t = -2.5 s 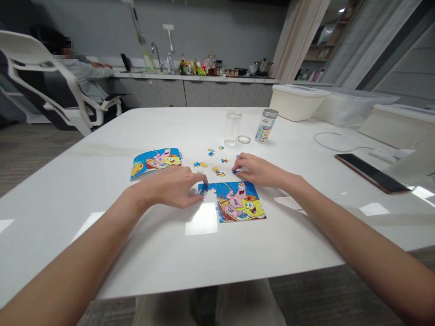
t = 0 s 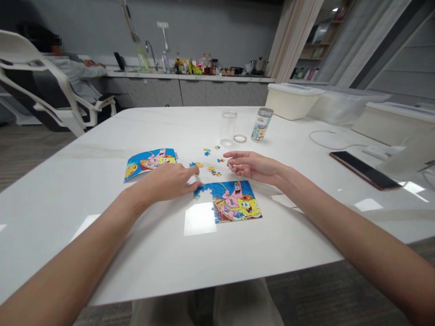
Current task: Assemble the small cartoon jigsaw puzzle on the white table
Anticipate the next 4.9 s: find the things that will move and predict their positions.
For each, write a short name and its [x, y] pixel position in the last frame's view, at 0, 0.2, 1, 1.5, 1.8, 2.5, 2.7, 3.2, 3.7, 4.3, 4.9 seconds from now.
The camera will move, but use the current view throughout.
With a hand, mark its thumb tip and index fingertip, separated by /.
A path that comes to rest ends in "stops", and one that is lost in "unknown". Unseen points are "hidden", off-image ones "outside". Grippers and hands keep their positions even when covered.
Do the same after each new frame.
left hand: [199, 182]/[194, 176] [199, 182]/[194, 177] [193, 179]/[191, 175] [193, 178]/[191, 175] [195, 179]/[190, 175] [193, 177]/[191, 177] stops

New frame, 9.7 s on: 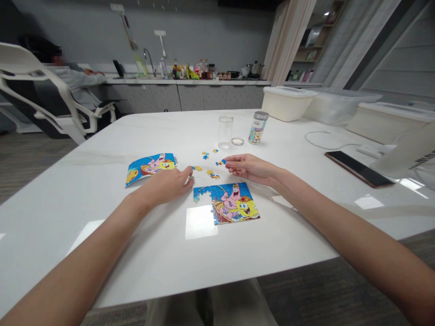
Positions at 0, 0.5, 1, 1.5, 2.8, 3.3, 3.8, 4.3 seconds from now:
blue puzzle piece: [224, 161] [227, 164] [224, 164] [233, 160] [225, 162] [225, 166] [229, 162] [228, 162]

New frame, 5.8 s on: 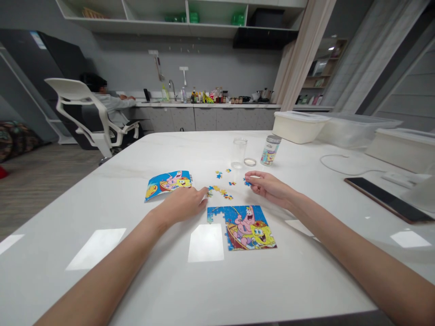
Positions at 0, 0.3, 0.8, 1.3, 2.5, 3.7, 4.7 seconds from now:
green and yellow puzzle piece: [209, 194] [209, 194] [209, 195] hidden hidden [207, 192] [225, 198]
left hand: [205, 199]/[203, 196] [205, 199]/[204, 195] [207, 200]/[206, 194] [205, 199]/[202, 197] [202, 197]/[199, 197] [219, 200]/[210, 199] [228, 199]/[217, 203]
right hand: [244, 180]/[246, 176] [244, 187]/[247, 180] [244, 187]/[242, 183] [242, 188]/[241, 182] [252, 186]/[243, 185] [250, 186]/[240, 183] [227, 204]/[226, 206]

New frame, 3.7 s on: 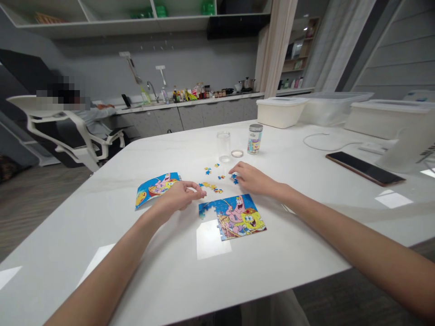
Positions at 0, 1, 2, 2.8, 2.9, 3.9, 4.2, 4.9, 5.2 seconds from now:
green and yellow puzzle piece: [195, 190] [212, 193] [212, 193] [211, 190] [211, 190] [212, 195] [211, 199] [203, 222] [204, 223]
left hand: [208, 195]/[200, 197] [215, 193]/[205, 199] [214, 194]/[206, 200] [212, 196]/[206, 202] [212, 195]/[207, 201] [212, 194]/[207, 201] [211, 195]/[206, 203] [200, 215]/[196, 216] [202, 223]/[196, 219]
right hand: [239, 177]/[228, 176] [215, 199]/[215, 200] [216, 198]/[217, 201] [214, 188]/[215, 197] [217, 188]/[214, 194] [213, 197]/[217, 195] [211, 200]/[217, 201] [207, 219]/[205, 222] [208, 219]/[206, 222]

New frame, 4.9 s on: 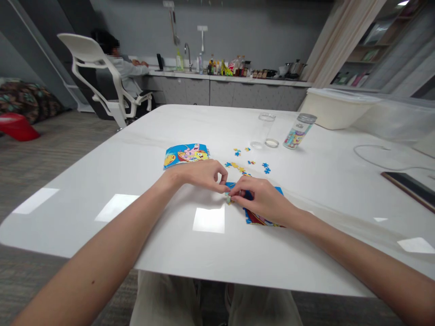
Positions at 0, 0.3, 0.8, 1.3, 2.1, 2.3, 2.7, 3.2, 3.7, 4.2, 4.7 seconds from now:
left hand: [226, 191]/[220, 191] [227, 199]/[220, 194] [227, 197]/[218, 192] [227, 198]/[217, 192] [223, 186]/[227, 184] [225, 186]/[226, 183] [231, 195]/[228, 183] [231, 190]/[228, 184] [229, 188]/[221, 184] [223, 187]/[211, 176] [222, 187]/[211, 176]
right hand: [234, 196]/[230, 199] [233, 197]/[230, 199] [236, 202]/[230, 205] [237, 204]/[230, 208] [269, 166]/[263, 163] [269, 167]/[265, 162] [265, 169]/[263, 164] [263, 168]/[263, 163] [266, 169]/[263, 165] [275, 171]/[259, 164] [272, 169]/[266, 164]

